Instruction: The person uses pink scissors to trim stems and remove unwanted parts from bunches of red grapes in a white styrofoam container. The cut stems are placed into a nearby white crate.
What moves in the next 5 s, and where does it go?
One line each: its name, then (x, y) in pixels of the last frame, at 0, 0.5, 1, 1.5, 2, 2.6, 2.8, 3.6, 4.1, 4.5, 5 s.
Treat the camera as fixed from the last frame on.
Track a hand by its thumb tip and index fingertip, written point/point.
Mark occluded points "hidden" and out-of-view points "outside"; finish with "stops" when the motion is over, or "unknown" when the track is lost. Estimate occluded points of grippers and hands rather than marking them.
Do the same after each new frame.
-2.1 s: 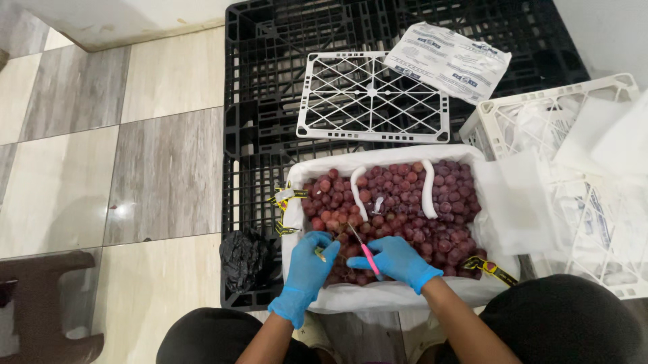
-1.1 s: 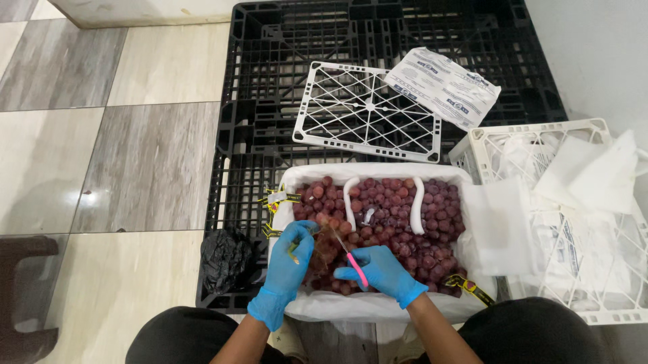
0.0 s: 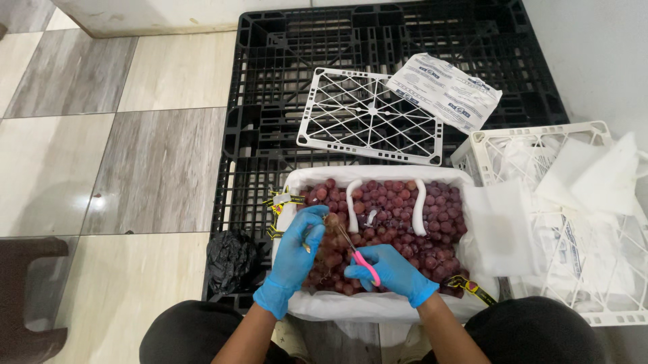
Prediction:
left hand: (323, 229)/(323, 227) (324, 230)/(328, 227) (320, 228)/(326, 224) (314, 219)/(321, 217) (327, 227)/(331, 221) (321, 224)/(324, 225) (327, 231)/(328, 230) (327, 227)/(328, 229) (333, 232)/(332, 232) (315, 219)/(323, 213) (325, 228)/(326, 226)
right hand: (346, 271)/(359, 277) (342, 262)/(352, 271) (341, 267)/(351, 276) (342, 284)/(366, 268) (337, 272)/(362, 262) (333, 272)/(356, 272) (336, 275)/(364, 261) (339, 265)/(366, 255) (347, 255)/(367, 248) (339, 270)/(351, 281) (339, 257)/(345, 274)

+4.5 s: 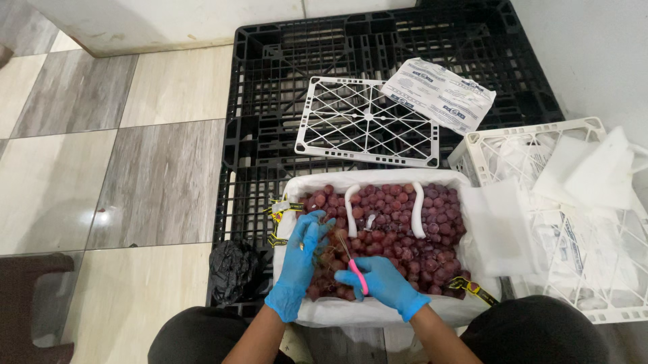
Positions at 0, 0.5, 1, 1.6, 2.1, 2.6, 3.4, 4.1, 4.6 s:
left hand: (315, 225)/(323, 219) (325, 234)/(326, 232) (315, 231)/(317, 235) (299, 224)/(305, 224) (306, 228)/(310, 228) (311, 229)/(313, 234) (308, 225)/(311, 230) (308, 224)/(317, 221) (308, 218)/(309, 224)
right hand: (341, 275)/(353, 286) (341, 263)/(347, 280) (341, 265)/(350, 275) (342, 266)/(346, 275) (343, 262)/(348, 279) (351, 269)/(359, 285) (349, 256)/(352, 272) (337, 262)/(341, 277) (339, 264)/(347, 272)

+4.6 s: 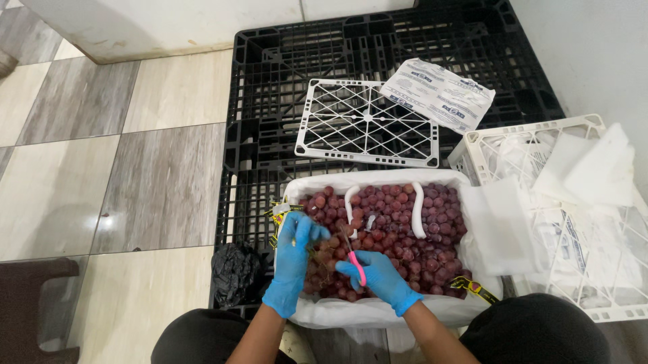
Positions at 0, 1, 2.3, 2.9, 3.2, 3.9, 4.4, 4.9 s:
pink scissors: (352, 257) (355, 261) (358, 262) (353, 260) (355, 256) (364, 247) (373, 239) (400, 223)
red grape bunch with green stem: (324, 261) (329, 263) (330, 268) (330, 268) (331, 269) (331, 277) stops
left hand: (308, 219)/(309, 226) (324, 231)/(326, 233) (322, 229)/(328, 229) (330, 233)/(332, 233) (331, 234)/(332, 233) (338, 259)/(337, 253) (333, 256)/(338, 236) (297, 246)/(299, 226)
right hand: (340, 265)/(348, 273) (345, 274)/(352, 283) (351, 267)/(354, 284) (350, 256)/(343, 276) (345, 259)/(346, 272) (348, 256)/(351, 240) (358, 249)/(362, 232) (378, 231)/(383, 216)

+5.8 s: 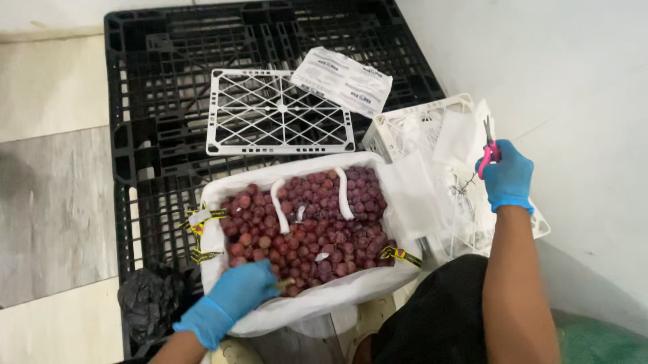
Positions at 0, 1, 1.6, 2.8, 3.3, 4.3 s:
pink scissors: (489, 148) (309, 255) (301, 257) (297, 262) (288, 259) (287, 263)
red grape bunch with green stem: (271, 271) (267, 246) (262, 250) (253, 242) stops
left hand: (271, 285)/(267, 283) (243, 221)/(251, 224) (244, 229)/(251, 227) (189, 213)/(211, 211) (186, 215)/(209, 213) (195, 217)/(216, 215)
right hand: (476, 142)/(488, 137) (302, 272)/(311, 276) (295, 280)/(310, 278) (292, 284)/(297, 283) (280, 276)/(285, 282) (284, 280)/(289, 288)

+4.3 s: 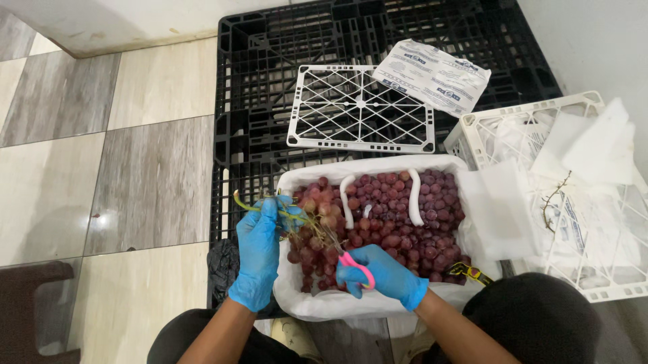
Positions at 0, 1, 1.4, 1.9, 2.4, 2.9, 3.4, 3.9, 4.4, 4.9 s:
pink scissors: (345, 258) (358, 253) (345, 267) (346, 274) (347, 269) (332, 264) (334, 269) (329, 276) (333, 272) (318, 274)
red grape bunch with green stem: (315, 233) (321, 248) (313, 255) (314, 262) (314, 252) (308, 257) (308, 253) (304, 262) (305, 258) (300, 250)
left hand: (269, 202)/(287, 203) (291, 211)/(305, 215) (289, 217)/(303, 219) (299, 225)/(312, 230) (280, 210)/(298, 214) (285, 218)/(306, 224) (271, 219)/(300, 230) (275, 227)/(301, 247) (267, 214)/(294, 239) (256, 217)/(282, 234)
right hand: (341, 274)/(345, 282) (347, 274)/(367, 270) (336, 293)/(363, 287) (339, 303)/(366, 291) (338, 284)/(346, 291) (320, 281)/(338, 289) (323, 291)/(347, 292) (318, 299)/(341, 301) (321, 291)/(336, 300) (311, 295)/(313, 301)

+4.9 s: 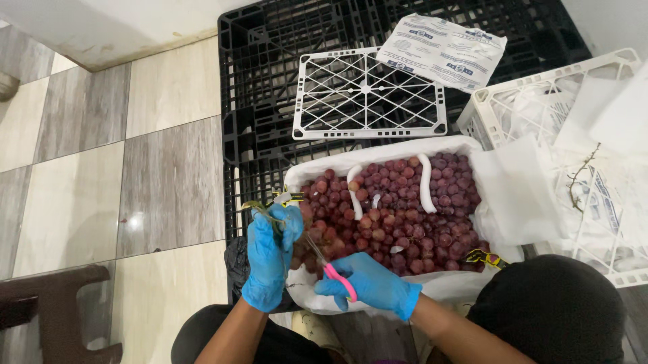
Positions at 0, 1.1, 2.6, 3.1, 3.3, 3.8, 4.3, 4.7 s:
pink scissors: (329, 268) (344, 268) (354, 278) (353, 264) (354, 262) (350, 265) (358, 271) (349, 277)
red grape bunch with green stem: (307, 246) (314, 247) (311, 244) (310, 246) (311, 245) (308, 246) (299, 246) (294, 241)
left hand: (260, 217)/(289, 231) (266, 220)/(294, 239) (249, 207)/(285, 226) (248, 212)/(284, 237) (247, 211)/(283, 235) (246, 213)/(282, 237) (220, 214)/(260, 235) (214, 215)/(254, 236)
right hand: (322, 290)/(326, 295) (334, 288)/(352, 294) (347, 304)/(361, 299) (342, 285)/(360, 288) (343, 280)/(363, 286) (339, 286)/(362, 290) (352, 294)/(363, 296) (340, 302)/(357, 302)

